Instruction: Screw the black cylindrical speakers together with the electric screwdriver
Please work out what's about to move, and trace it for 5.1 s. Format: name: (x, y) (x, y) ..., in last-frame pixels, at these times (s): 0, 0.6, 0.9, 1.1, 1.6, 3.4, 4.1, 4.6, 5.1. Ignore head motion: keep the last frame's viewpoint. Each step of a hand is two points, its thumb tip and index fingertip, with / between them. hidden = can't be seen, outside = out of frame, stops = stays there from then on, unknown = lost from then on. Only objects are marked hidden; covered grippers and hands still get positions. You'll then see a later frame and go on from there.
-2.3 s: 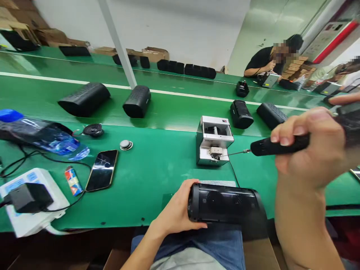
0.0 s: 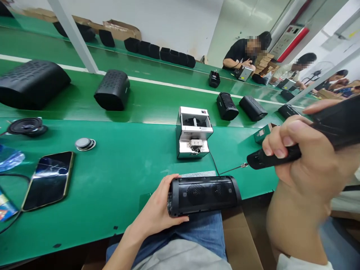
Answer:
black electric screwdriver: (315, 137) (300, 150) (291, 150) (287, 151) (327, 159) (322, 119) hidden hidden hidden
left hand: (185, 215)/(179, 178) (184, 215)/(177, 177) (184, 215)/(176, 177) (185, 216)/(177, 176) (184, 215)/(180, 179) (184, 215)/(179, 178) (191, 228)/(181, 180) (192, 227)/(179, 177) (186, 218)/(179, 174)
right hand: (280, 126)/(307, 112) (248, 149)/(265, 147) (247, 152)/(264, 149) (246, 153)/(263, 150) (293, 151)/(324, 138) (279, 118)/(299, 106) unknown

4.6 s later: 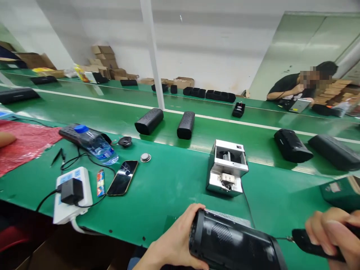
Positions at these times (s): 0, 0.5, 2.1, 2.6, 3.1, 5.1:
black cylindrical speaker: (236, 244) (234, 248) (231, 253) (228, 252) (230, 250) (222, 247)
left hand: outside/(206, 210) (207, 269)/(206, 207) outside/(205, 204) outside/(206, 203) outside/(206, 205) outside/(209, 204)

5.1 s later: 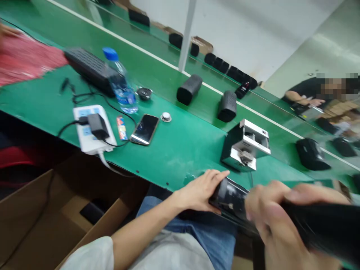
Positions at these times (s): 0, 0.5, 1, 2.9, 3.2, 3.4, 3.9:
black electric screwdriver: hidden hidden outside (303, 238) outside outside outside
black cylindrical speaker: (233, 201) (231, 198) (245, 204) (224, 193) (231, 200) (238, 202) (239, 202)
left hand: (221, 216)/(230, 170) (219, 214)/(228, 172) (213, 210)/(229, 170) (210, 197)/(218, 167) (210, 204)/(221, 169) stops

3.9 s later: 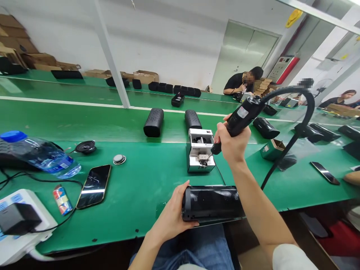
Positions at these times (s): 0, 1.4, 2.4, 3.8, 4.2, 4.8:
black electric screwdriver: (237, 122) (291, 118) (232, 123) (276, 206) (284, 188) (302, 150)
left hand: (192, 224)/(189, 182) (193, 223)/(189, 182) (190, 216)/(188, 182) unknown
right hand: (218, 124)/(225, 122) (273, 108)/(282, 107) (217, 125)/(222, 123) (234, 210)/(247, 196) unknown

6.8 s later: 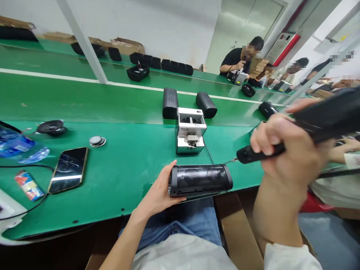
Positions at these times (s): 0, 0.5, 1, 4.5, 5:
black electric screwdriver: (309, 129) (349, 189) (305, 173) (216, 135) (214, 134)
black cylindrical speaker: (201, 180) (200, 180) (200, 181) (156, 98) (156, 98)
black cylindrical speaker: (170, 103) (170, 103) (170, 103) (170, 103) (189, 86)
left hand: (181, 196)/(176, 162) (181, 193)/(174, 161) (181, 195)/(175, 164) (171, 99)/(165, 98) unknown
right hand: (268, 127)/(288, 114) (312, 174)/(359, 168) (265, 169)/(285, 167) (214, 123)/(213, 128) (213, 122)/(212, 128)

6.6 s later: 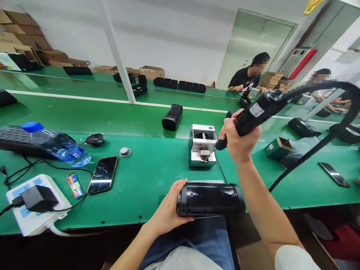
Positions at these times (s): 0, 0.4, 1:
black electric screwdriver: (250, 118) (236, 111) (244, 103)
right hand: (225, 118)/(232, 118) (217, 114)/(225, 112) (213, 110)/(225, 109)

